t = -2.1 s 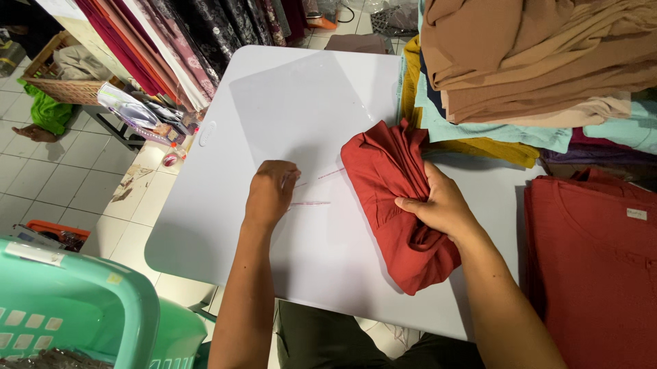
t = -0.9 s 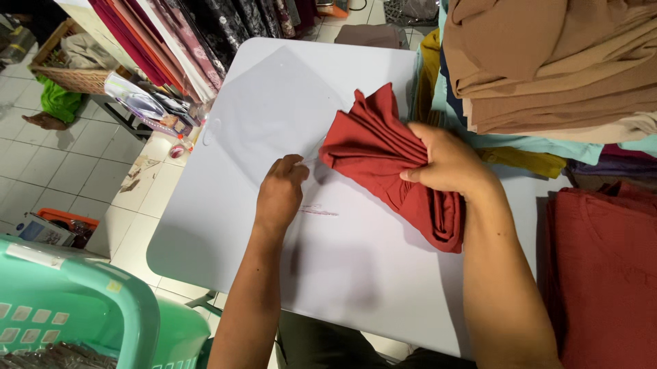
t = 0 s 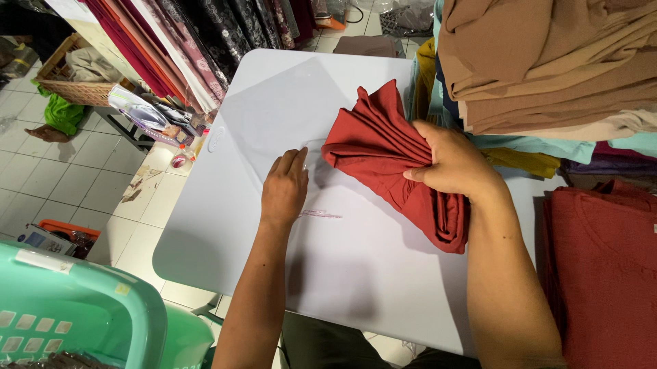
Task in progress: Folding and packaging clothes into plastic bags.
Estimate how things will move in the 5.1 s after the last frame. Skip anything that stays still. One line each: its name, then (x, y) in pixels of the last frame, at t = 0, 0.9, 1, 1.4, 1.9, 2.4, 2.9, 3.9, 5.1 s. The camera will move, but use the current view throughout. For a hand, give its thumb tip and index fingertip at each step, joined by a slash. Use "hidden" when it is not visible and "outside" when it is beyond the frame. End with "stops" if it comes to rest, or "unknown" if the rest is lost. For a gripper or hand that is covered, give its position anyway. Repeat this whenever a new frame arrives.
folded red shirt: (398, 166) (377, 176) (377, 175) (377, 177) (371, 178) (366, 184) (355, 169) (358, 176) (348, 172)
clear plastic bag: (291, 125) (289, 122) (288, 122) (278, 124) (267, 133) (286, 127) (318, 116) (342, 148) (345, 157)
left hand: (301, 171)/(304, 152) (298, 173)/(306, 135) (291, 161)/(304, 128) (301, 128)/(318, 107) (291, 126)/(296, 109) (308, 121)/(306, 118) (377, 167)/(379, 166) (351, 156)/(305, 121) (282, 156)/(291, 160)
right hand: (408, 175)/(400, 142) (378, 182)/(360, 156) (374, 184)/(353, 163) (375, 181)/(340, 152) (382, 184)/(352, 158) (369, 173)/(367, 158) (360, 171)/(360, 158) (351, 168)/(340, 129) (350, 149)/(352, 137)

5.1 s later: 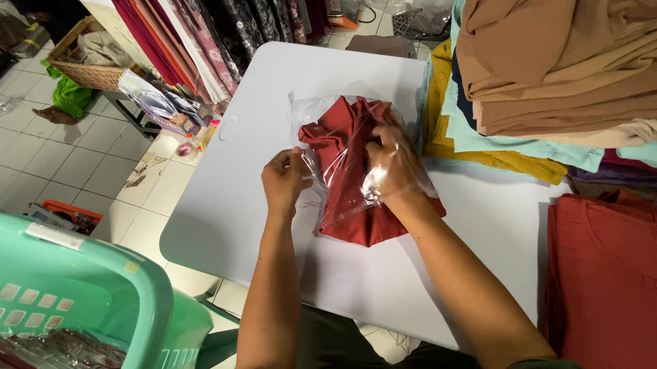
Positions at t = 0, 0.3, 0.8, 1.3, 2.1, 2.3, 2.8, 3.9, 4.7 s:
clear plastic bag: (357, 154) (357, 160) (345, 160) (345, 159) (352, 162) (353, 164) (351, 161) (353, 160) (350, 155)
left hand: (296, 149)/(304, 154) (287, 145)/(299, 148) (277, 159)/(282, 156) (262, 151)/(263, 155) (295, 146)/(296, 155) (294, 148)/(298, 160) (290, 148)/(297, 163) (295, 154)/(291, 162) (313, 164)/(301, 168)
right hand: (364, 146)/(366, 135) (323, 154)/(322, 143) (295, 167)/(290, 145) (288, 170)/(278, 149) (334, 138)/(366, 108) (333, 146)/(367, 110) (335, 141)/(371, 106) (312, 230)/(304, 196) (364, 170)/(383, 129)

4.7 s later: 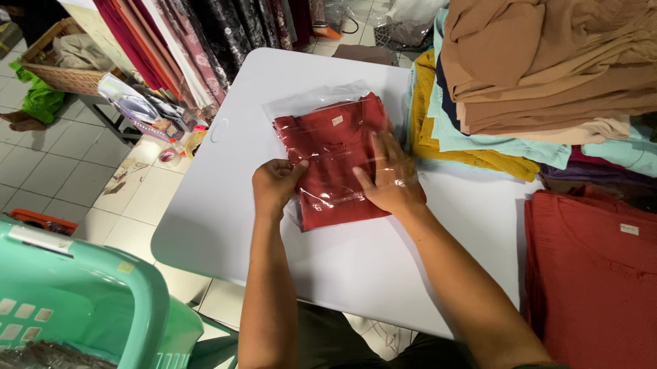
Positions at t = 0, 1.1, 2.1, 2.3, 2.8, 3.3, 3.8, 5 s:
folded red shirt: (345, 161) (342, 159) (323, 162) (325, 160) (335, 161) (332, 159) (325, 144) (326, 140)
clear plastic bag: (342, 156) (339, 155) (321, 155) (323, 154) (333, 156) (330, 153) (323, 139) (325, 136)
left hand: (306, 165)/(294, 169) (219, 157)/(225, 171) (270, 157)/(256, 153) (288, 162)/(257, 143) (306, 177)/(280, 154) (273, 169)/(276, 172) (271, 171)/(272, 174) (302, 189)/(290, 154)
right hand: (355, 171)/(372, 131) (291, 191)/(302, 183) (365, 142)/(364, 148) (374, 173)/(393, 144) (351, 199)/(347, 199) (297, 228)/(300, 172) (297, 189)/(291, 151) (382, 177)/(378, 168)

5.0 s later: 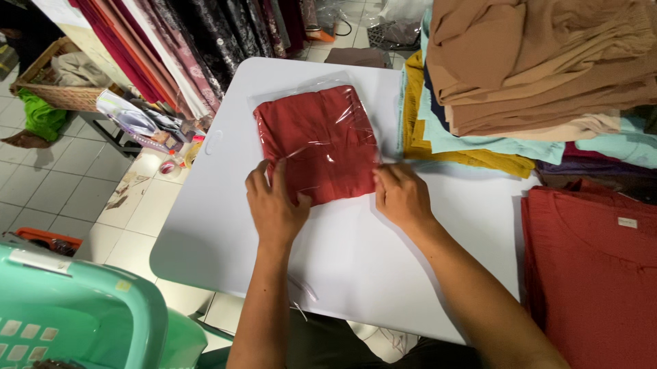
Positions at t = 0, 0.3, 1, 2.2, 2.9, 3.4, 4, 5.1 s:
folded red shirt: (318, 146) (320, 147) (315, 134) (330, 128) (328, 126) (324, 125) (324, 120) (321, 125)
clear plastic bag: (317, 141) (319, 143) (315, 132) (330, 128) (328, 126) (324, 125) (324, 120) (321, 127)
left hand: (297, 196)/(283, 162) (361, 198)/(370, 189) (348, 158)/(348, 134) (346, 188)/(358, 173) (293, 177)/(293, 170) (288, 171)/(290, 161) (286, 175)/(286, 153) (285, 156)/(273, 165)
right hand: (376, 180)/(372, 171) (385, 167)/(385, 161) (383, 160)/(380, 159) (401, 162)/(401, 154) (308, 202)/(297, 177) (303, 170)/(280, 141) (302, 177)/(289, 155) (341, 176)/(356, 144)

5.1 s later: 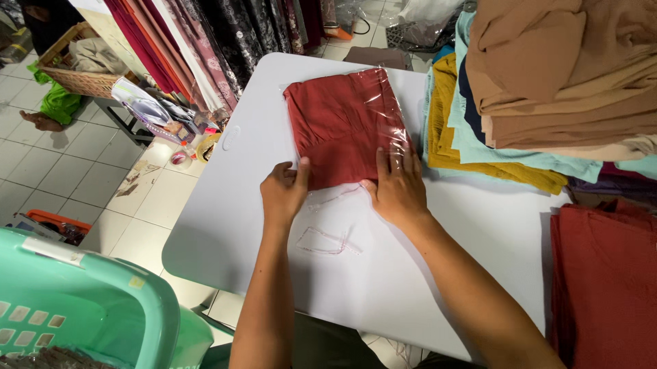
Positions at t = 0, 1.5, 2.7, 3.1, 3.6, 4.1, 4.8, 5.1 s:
folded red shirt: (345, 128) (333, 137) (338, 139) (338, 141) (340, 144) (337, 137) (336, 145) (333, 141)
clear plastic bag: (345, 130) (335, 142) (339, 144) (338, 147) (340, 148) (337, 142) (337, 151) (334, 146)
left hand: (307, 159)/(292, 167) (381, 177)/(394, 149) (383, 179)/(379, 182) (366, 188)/(377, 172) (303, 203)/(310, 180) (299, 189)/(309, 177) (318, 191)/(311, 171) (349, 207)/(326, 140)
right hand: (363, 182)/(381, 149) (409, 184)/(412, 173) (415, 180)/(415, 177) (410, 189)/(410, 182) (403, 196)/(399, 179) (371, 178)/(377, 185) (375, 161)/(375, 148) (343, 163)/(349, 125)

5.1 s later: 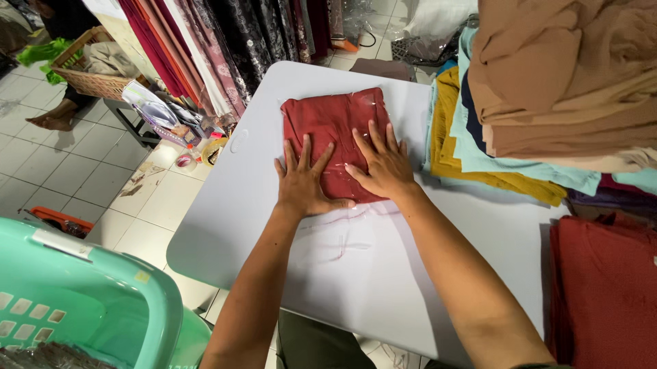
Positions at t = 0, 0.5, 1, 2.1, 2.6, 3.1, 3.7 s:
folded red shirt: (339, 147) (341, 150) (346, 159) (350, 155) (355, 153) stops
clear plastic bag: (340, 152) (343, 155) (346, 164) (350, 161) (355, 158) stops
left hand: (352, 211)/(332, 145) (353, 215)/(335, 154) (357, 213)/(340, 161) (288, 214)/(285, 216) (298, 222)/(298, 219) stops
right hand: (348, 169)/(354, 132) (350, 177)/(355, 142) (332, 152)/(339, 121) (339, 198)/(337, 170) (315, 221)/(313, 217) (305, 225)/(303, 224) (311, 234)/(312, 231)

